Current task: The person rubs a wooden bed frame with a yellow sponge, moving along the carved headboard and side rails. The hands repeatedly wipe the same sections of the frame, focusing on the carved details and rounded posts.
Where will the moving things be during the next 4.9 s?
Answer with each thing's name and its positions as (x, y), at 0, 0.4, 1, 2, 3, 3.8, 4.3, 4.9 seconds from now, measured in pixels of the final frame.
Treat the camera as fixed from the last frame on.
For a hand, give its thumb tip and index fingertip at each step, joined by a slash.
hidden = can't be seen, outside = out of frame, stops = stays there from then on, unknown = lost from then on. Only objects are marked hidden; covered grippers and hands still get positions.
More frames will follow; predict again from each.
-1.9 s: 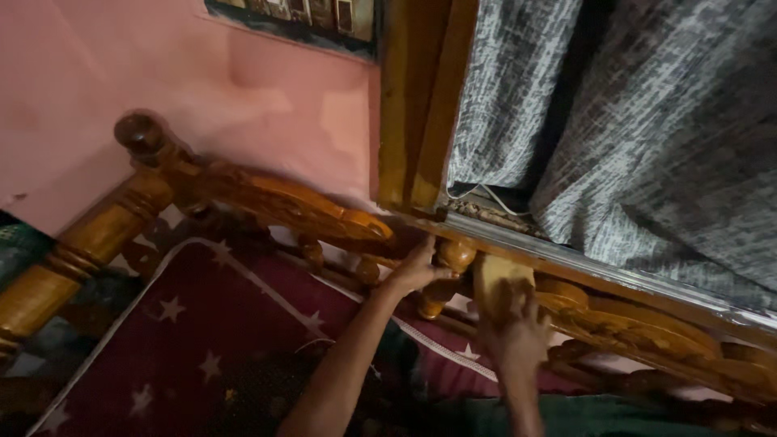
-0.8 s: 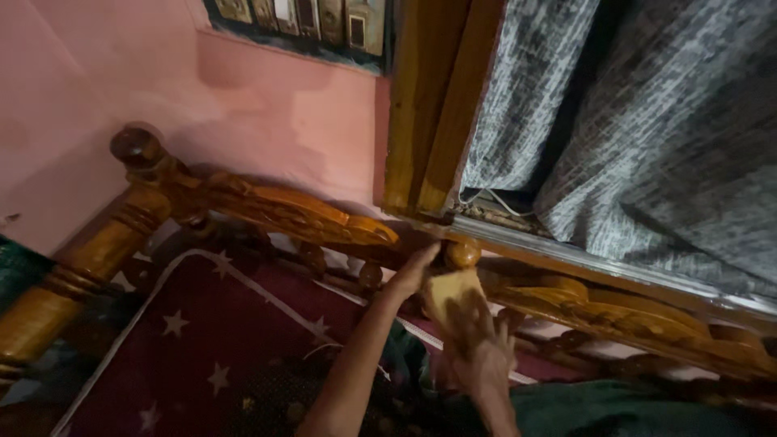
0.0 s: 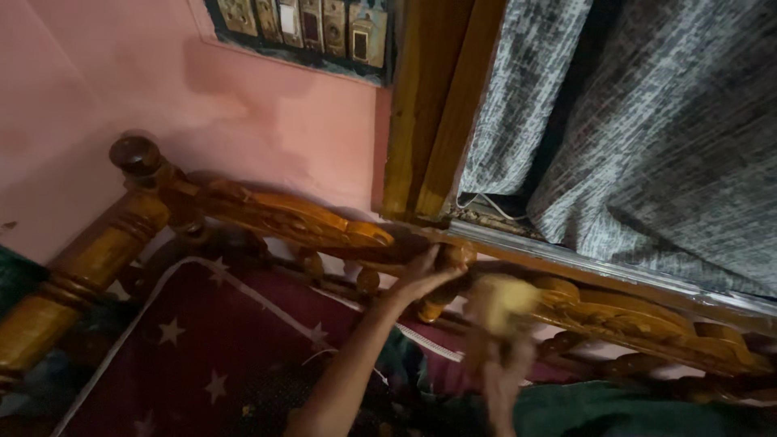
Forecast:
yellow sponge: (499, 312) (512, 298) (525, 305) (564, 318) (494, 309) (482, 310) (529, 325) (580, 323)
right hand: (487, 335)/(511, 312) (498, 289)/(545, 316) (511, 293)/(547, 313) (555, 324)/(562, 301) (498, 310)/(498, 284) (486, 323)/(488, 281) (514, 348)/(504, 325) (569, 350)/(589, 312)

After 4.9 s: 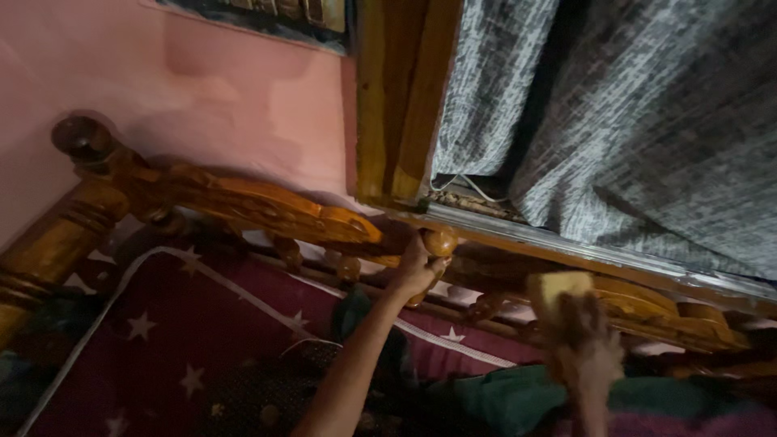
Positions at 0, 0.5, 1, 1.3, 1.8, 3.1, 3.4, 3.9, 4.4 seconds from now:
yellow sponge: (562, 310) (695, 345) (642, 327) (646, 329) (703, 346) (568, 326) (473, 308) (466, 301) (490, 285)
right hand: (552, 337)/(572, 299) (628, 336)/(653, 306) (629, 328)/(657, 312) (628, 340)/(656, 317) (681, 350)/(728, 333) (571, 326)/(582, 325) (458, 318)/(499, 307) (449, 324)/(461, 286) (463, 301)/(476, 288)

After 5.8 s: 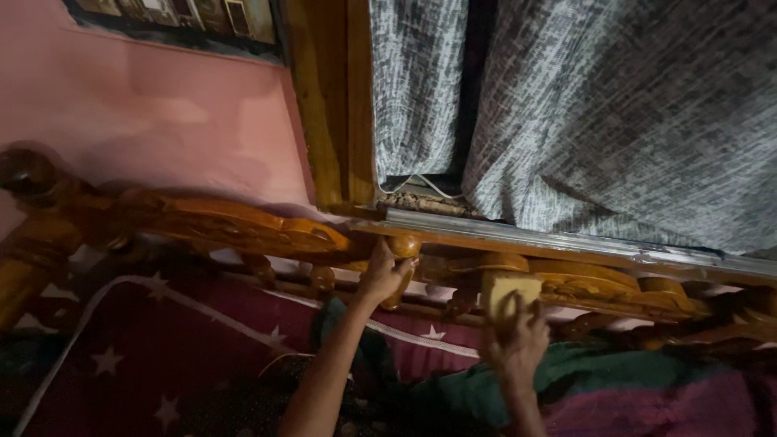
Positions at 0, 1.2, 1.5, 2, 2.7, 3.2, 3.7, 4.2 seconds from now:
yellow sponge: (510, 307) (647, 333) (704, 332) (712, 335) (721, 339) (650, 333) (602, 327) (554, 304)
right hand: (486, 321)/(514, 294) (647, 332)/(650, 305) (696, 323)/(710, 330) (709, 325)/(717, 322) (713, 330)/(713, 315) (668, 331)/(661, 308) (616, 331)/(611, 299) (537, 301)/(551, 275)

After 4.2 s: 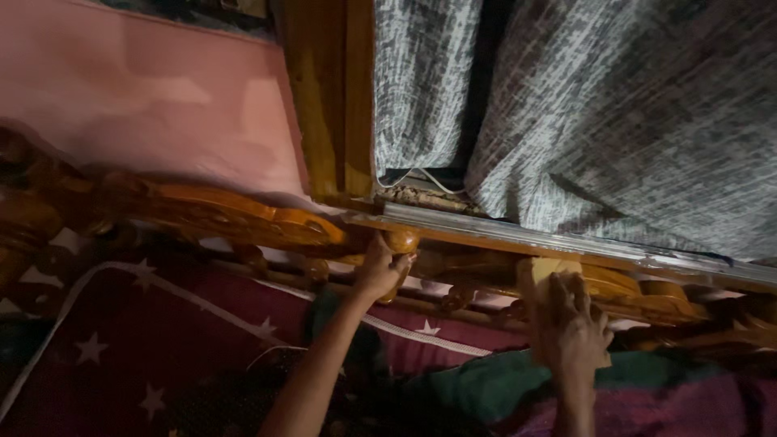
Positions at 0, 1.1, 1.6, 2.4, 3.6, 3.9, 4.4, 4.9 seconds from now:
yellow sponge: (559, 306) (550, 299) (540, 292) (575, 302) (563, 311) (595, 327) (538, 321) (550, 319)
right hand: (541, 303)/(557, 276) (534, 302)/(564, 292) (520, 303)/(555, 295) (557, 302)/(597, 312) (557, 311)/(593, 308) (581, 325)/(620, 319) (534, 329)/(560, 296) (547, 321)/(602, 282)

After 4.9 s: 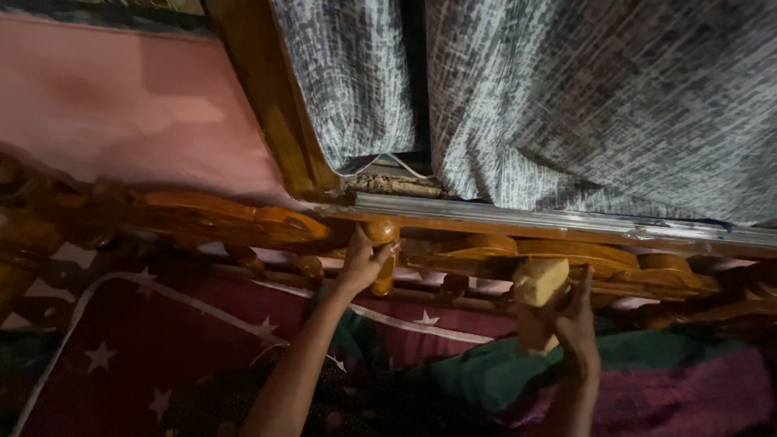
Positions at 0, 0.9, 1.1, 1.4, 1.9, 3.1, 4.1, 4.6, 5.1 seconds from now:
yellow sponge: (539, 303) (515, 303) (518, 303) (557, 309) (592, 312) (600, 312) (545, 287) (402, 276) (300, 251)
left hand: (394, 246)/(369, 216) (394, 246)/(366, 215) (394, 247)/(370, 223) (394, 246)/(366, 218) (395, 246)/(366, 215) (394, 245)/(361, 212) (394, 245)/(372, 221) (362, 259)/(361, 230) (228, 229)/(216, 201)
right hand: (536, 306)/(591, 263) (509, 307)/(553, 264) (513, 308)/(563, 263) (560, 316)/(593, 272) (582, 305)/(626, 299) (585, 304)/(621, 293) (536, 290)/(580, 297) (390, 289)/(426, 267) (294, 284)/(296, 249)

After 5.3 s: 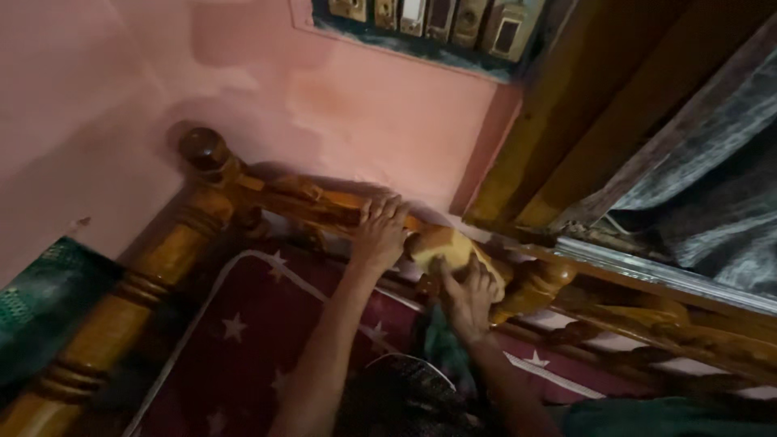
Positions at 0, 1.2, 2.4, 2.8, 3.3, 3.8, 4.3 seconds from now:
yellow sponge: (454, 259) (458, 256) (416, 236) (427, 242) (440, 233) (434, 235) (439, 231)
left hand: (406, 232)/(405, 206) (428, 226)/(436, 211) (402, 208)/(403, 199) (400, 198)/(399, 190) (430, 247)/(412, 213) (473, 271)/(426, 211) (477, 265)/(439, 204)
right hand: (437, 294)/(440, 262) (430, 295)/(421, 263) (416, 267)/(419, 229) (423, 249)/(433, 218) (439, 261)/(441, 225) (485, 250)/(482, 234) (493, 250)/(483, 246)

